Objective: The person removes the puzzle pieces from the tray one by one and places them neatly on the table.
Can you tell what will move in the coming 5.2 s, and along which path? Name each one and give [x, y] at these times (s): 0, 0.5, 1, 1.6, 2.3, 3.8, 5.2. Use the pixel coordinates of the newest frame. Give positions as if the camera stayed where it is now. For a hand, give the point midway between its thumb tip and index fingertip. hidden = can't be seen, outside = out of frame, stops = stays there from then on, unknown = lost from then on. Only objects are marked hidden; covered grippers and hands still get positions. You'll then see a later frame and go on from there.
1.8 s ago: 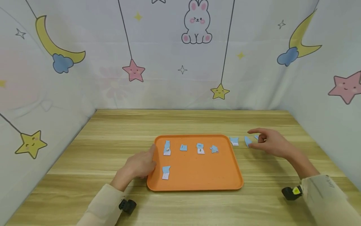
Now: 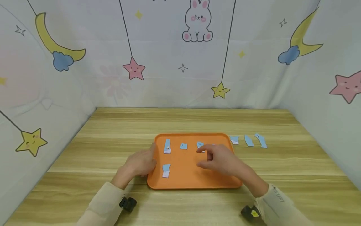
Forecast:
blue and pink puzzle piece: [166, 171] [166, 171] [166, 171] [166, 171] [166, 170] [180, 166] [212, 163]
right hand: [195, 158] [184, 163] [175, 167] [169, 170] [166, 170] [179, 165] [210, 162]

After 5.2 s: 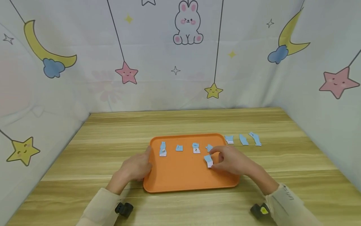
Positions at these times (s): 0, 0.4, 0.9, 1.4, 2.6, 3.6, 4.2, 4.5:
blue and pink puzzle piece: [209, 161] [214, 158] [223, 156] [235, 153] [259, 145] [267, 139] stops
right hand: [207, 160] [212, 157] [221, 155] [232, 152] [256, 145] [263, 138] stops

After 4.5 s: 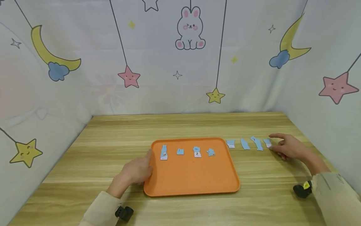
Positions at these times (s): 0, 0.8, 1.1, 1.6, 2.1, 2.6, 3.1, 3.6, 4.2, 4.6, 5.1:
small jagged blue puzzle piece: [210, 152] [210, 152] [210, 152] [210, 152] [210, 152] [210, 152] [211, 153] [213, 153] [219, 156] [223, 156] [235, 152]
right hand: [263, 141] [247, 141] [238, 141] [223, 145] [212, 151] [208, 151] [207, 152] [210, 152] [216, 154] [220, 155] [231, 152]

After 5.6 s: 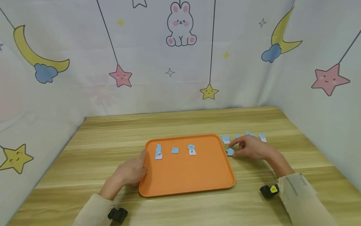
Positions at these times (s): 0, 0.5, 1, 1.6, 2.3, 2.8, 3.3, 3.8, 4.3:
blue and pink puzzle piece with dark mark: [192, 149] [192, 149] [192, 149] [192, 149] [192, 149] [192, 149] [192, 151] [197, 151] [205, 151]
right hand: [227, 151] [226, 149] [217, 145] [203, 148] [194, 147] [190, 150] [190, 150] [195, 151] [204, 151]

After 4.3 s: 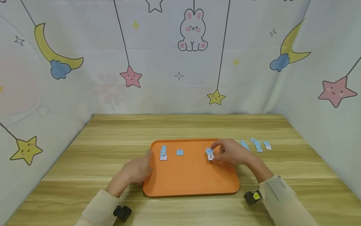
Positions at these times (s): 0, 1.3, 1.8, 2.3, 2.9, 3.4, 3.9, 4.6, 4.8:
blue and pink puzzle piece with dark mark: [210, 154] [227, 152] [239, 150] [248, 152] [250, 156] stops
right hand: [208, 155] [224, 153] [236, 150] [245, 152] [245, 156] [242, 151] [231, 147] [212, 147] [207, 148]

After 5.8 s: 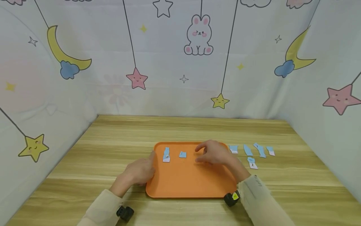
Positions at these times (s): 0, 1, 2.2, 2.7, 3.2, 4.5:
small square blue puzzle piece: [183, 154] [183, 154] [188, 157] [194, 158] [197, 161] [229, 160]
right hand: [192, 155] [182, 154] [186, 158] [193, 158] [196, 160] [227, 160]

